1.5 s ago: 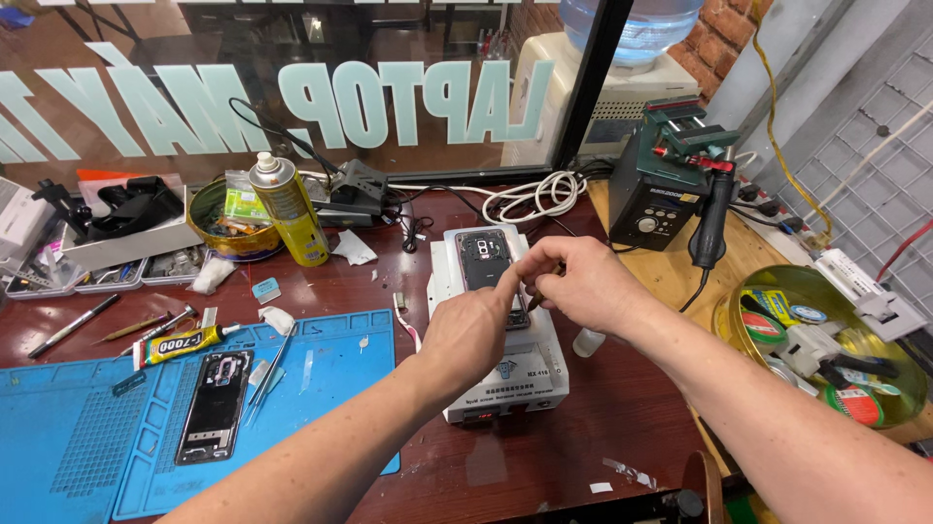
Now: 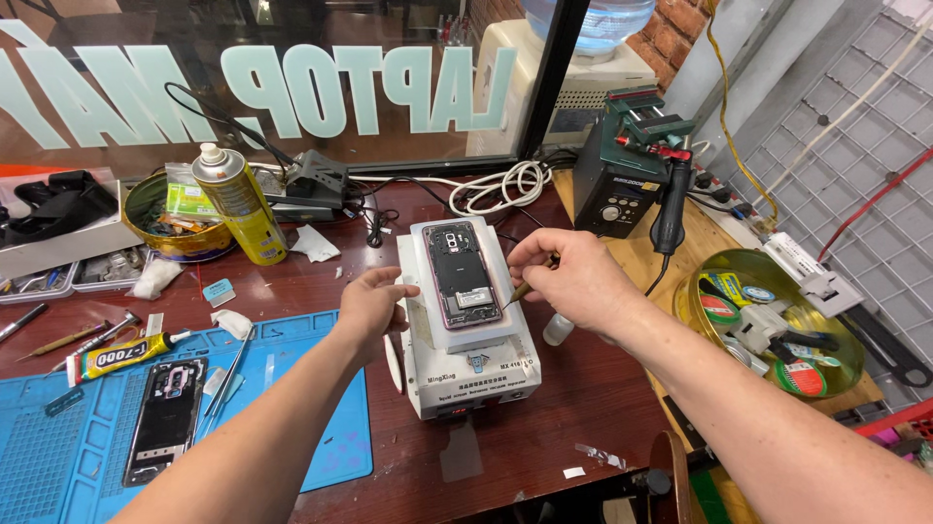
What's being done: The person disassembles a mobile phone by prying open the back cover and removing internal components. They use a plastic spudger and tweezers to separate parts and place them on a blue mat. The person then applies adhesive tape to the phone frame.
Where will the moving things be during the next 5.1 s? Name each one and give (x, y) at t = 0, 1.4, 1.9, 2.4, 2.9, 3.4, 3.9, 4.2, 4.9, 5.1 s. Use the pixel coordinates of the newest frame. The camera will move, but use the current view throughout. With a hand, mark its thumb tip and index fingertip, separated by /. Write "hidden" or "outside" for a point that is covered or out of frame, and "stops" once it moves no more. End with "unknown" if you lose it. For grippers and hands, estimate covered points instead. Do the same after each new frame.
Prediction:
brass precision screwdriver: (531, 281) (479, 291) hidden hidden hidden hidden hidden (454, 307) (476, 266) (510, 261)
left hand: (405, 291)/(399, 272) (456, 328)/(452, 326) (457, 326)/(448, 330) (441, 331)/(448, 328) (457, 329)/(445, 322) (455, 320)/(449, 315) (453, 324)/(448, 324) (453, 325)/(450, 321) (434, 311)/(434, 311) (398, 304)/(396, 301)
right hand: (526, 272)/(512, 268) (471, 285)/(460, 276) (454, 295)/(441, 284) (433, 321)/(434, 298) (429, 296)/(416, 290) (441, 299)/(411, 292) (443, 288)/(427, 280) (456, 290)/(429, 282) (472, 264)/(459, 249) (501, 256)/(492, 241)

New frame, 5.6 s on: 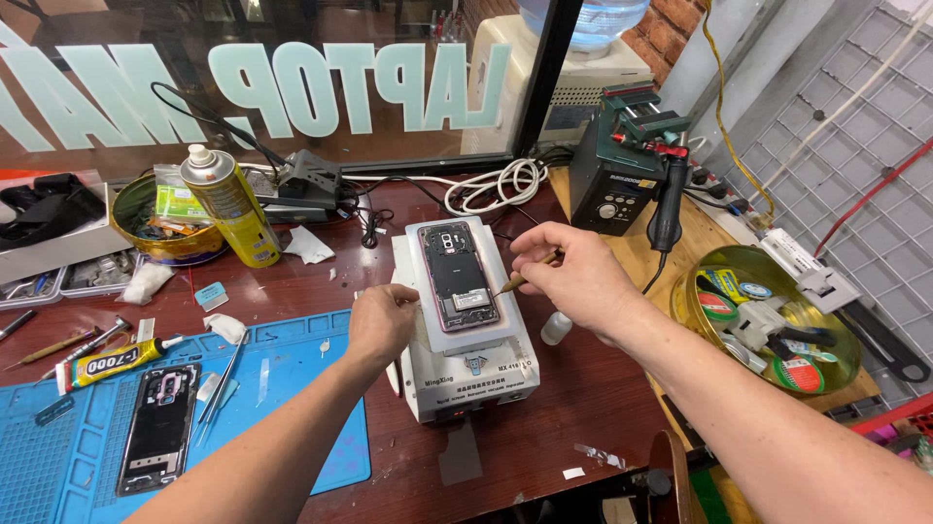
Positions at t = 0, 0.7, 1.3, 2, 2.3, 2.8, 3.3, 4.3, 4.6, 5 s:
brass precision screwdriver: (528, 274) (516, 281) (521, 285) (521, 287) (504, 298) (502, 294) (501, 291) (580, 274) stops
left hand: (408, 304)/(415, 297) (457, 324)/(431, 287) (460, 329)/(433, 289) (460, 329)/(433, 289) (452, 332)/(428, 285) (472, 320)/(469, 319) (471, 319)/(474, 310) (494, 327)/(501, 319) (506, 310)/(513, 302) (502, 315)/(507, 297)
right hand: (518, 264)/(514, 254) (509, 273)/(503, 260) (518, 272)/(512, 264) (518, 274)/(512, 262) (501, 279)/(502, 265) (489, 282)/(483, 266) (508, 284)/(486, 268) (571, 267)/(567, 257) (570, 268)/(566, 260) (570, 272)/(565, 265)

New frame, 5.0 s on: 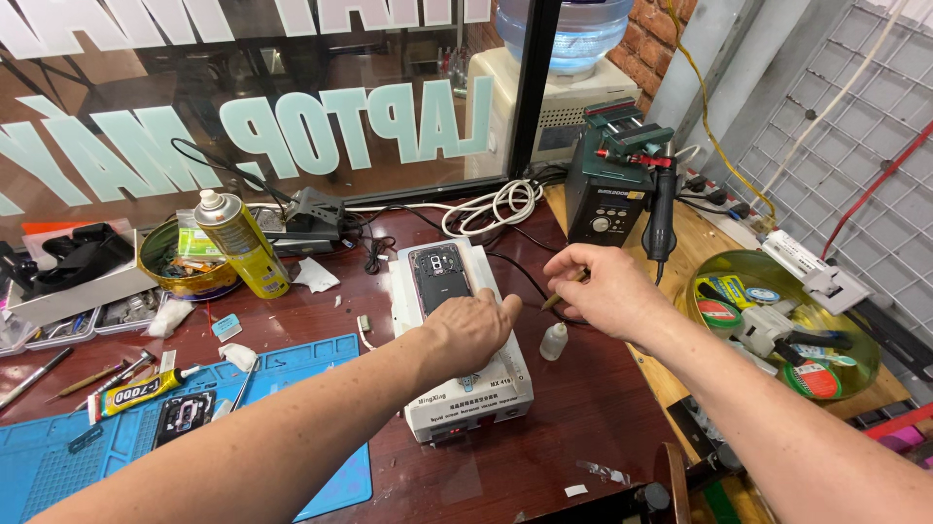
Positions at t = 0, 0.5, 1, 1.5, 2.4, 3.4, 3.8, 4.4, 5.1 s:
brass precision screwdriver: (563, 291) (562, 294) (533, 292) (539, 300) hidden (515, 288) (526, 277) (512, 277) (489, 284)
left hand: (490, 330)/(495, 313) (476, 324)/(491, 303) (392, 302)/(393, 283) (403, 325)/(400, 303) (409, 327)/(398, 313) (450, 346)/(414, 300) (449, 345)/(421, 294) stops
right hand: (553, 285)/(549, 279) (549, 286)/(546, 279) (522, 285)/(520, 276) (538, 285)/(533, 277) (538, 291)/(515, 278) (501, 294)/(498, 281) (529, 225)/(524, 247) (512, 252)/(511, 247) (478, 260)/(485, 255)

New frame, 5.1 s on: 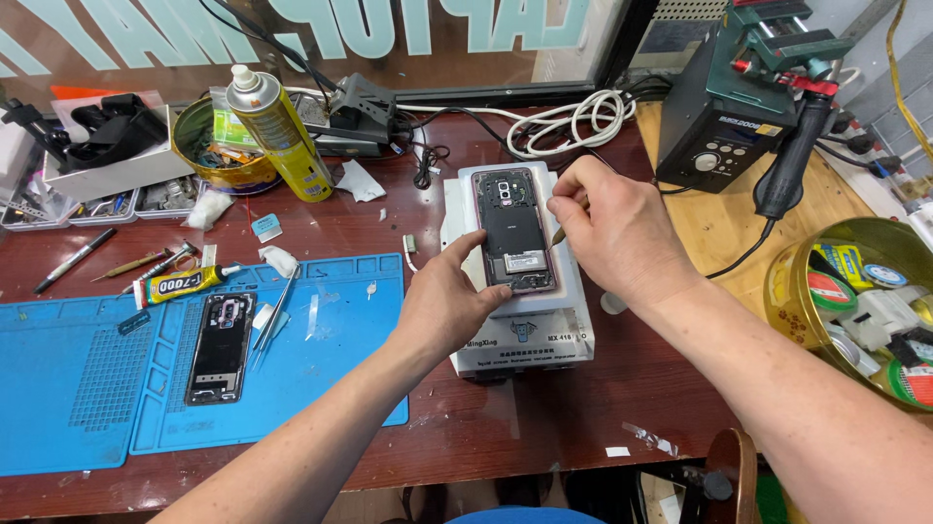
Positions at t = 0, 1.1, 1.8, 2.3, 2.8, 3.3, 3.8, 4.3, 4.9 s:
brass precision screwdriver: (564, 231) (573, 194) (579, 195) (603, 284) hidden hidden hidden hidden hidden
left hand: (505, 298)/(478, 231) (524, 297)/(488, 235) (527, 292)/(490, 238) (530, 288)/(505, 247) (517, 290)/(489, 248) (528, 298)/(481, 241) (525, 302)/(478, 249) (527, 304)/(474, 244) (526, 304)/(474, 240)
right hand: (555, 199)/(566, 194) (592, 182)/(588, 180) (592, 180)/(586, 188) (604, 293)/(611, 300) (585, 322)/(591, 315) (544, 195)/(535, 165) (531, 193)/(508, 164) (529, 192)/(506, 165) (527, 194)/(497, 167)

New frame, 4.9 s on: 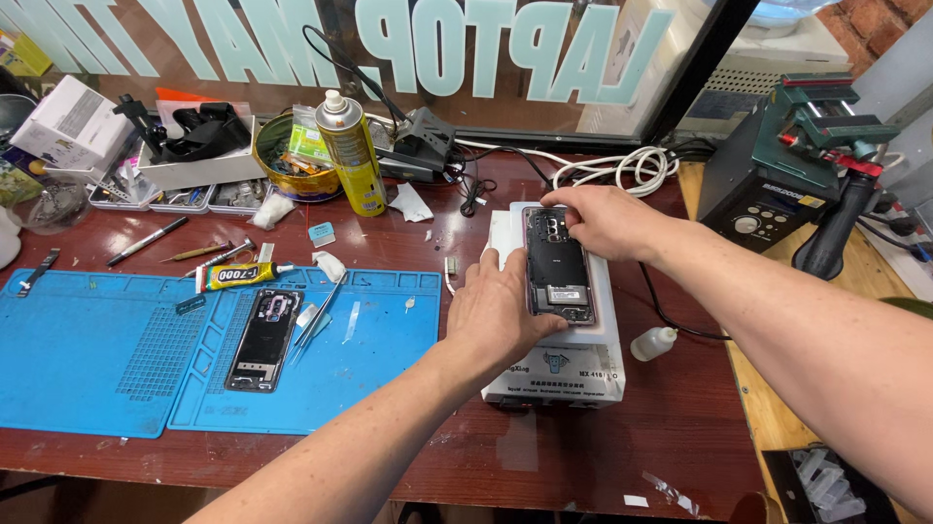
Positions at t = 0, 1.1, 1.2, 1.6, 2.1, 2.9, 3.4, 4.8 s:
left hand: (563, 331)/(519, 266) (564, 332)/(521, 269) (564, 331)/(521, 261) (566, 333)/(523, 265) (566, 336)/(523, 267) (361, 281)/(373, 289) (267, 334)/(266, 330) (548, 313)/(525, 259)
right hand: (571, 230)/(545, 203) (559, 246)/(562, 236) (559, 247)/(561, 236) (562, 248)/(566, 230) (562, 242)/(568, 235) (384, 279)/(376, 246) (347, 289)/(342, 258) (599, 290)/(599, 268)

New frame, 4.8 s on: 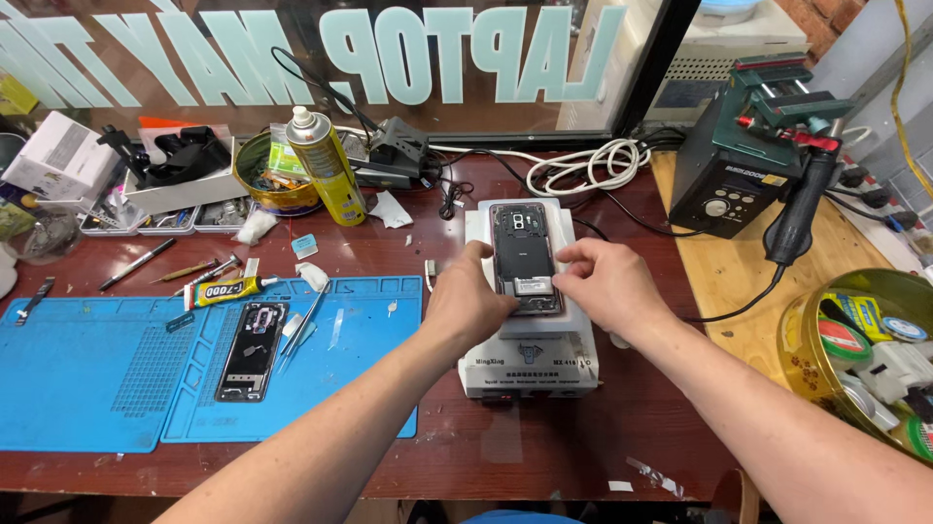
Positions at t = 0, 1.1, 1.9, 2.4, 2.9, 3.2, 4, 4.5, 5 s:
metal tweezers: (303, 320) (316, 302) (582, 244) (564, 289) (558, 287) (549, 278) (547, 242) (556, 253) (550, 244)
black wireless charging coil sheet: (523, 258) (523, 258) (523, 258) (523, 258) (523, 258) (523, 258) (504, 239) stops
left hand: (509, 306)/(486, 255) (306, 321)/(300, 318) (538, 263)/(543, 191) (518, 295)/(479, 246) (510, 292)/(477, 237) (512, 291)/(476, 236) (503, 263)/(475, 214) (494, 238)/(490, 237) (488, 239)/(490, 240)
right hand: (559, 280)/(560, 258) (559, 233)/(553, 232) (575, 180)/(557, 182) (564, 301)/(557, 283) (563, 294)/(557, 286) (558, 286)/(547, 270) (560, 255)/(546, 239) (564, 267)/(557, 250) (557, 250)/(552, 238)

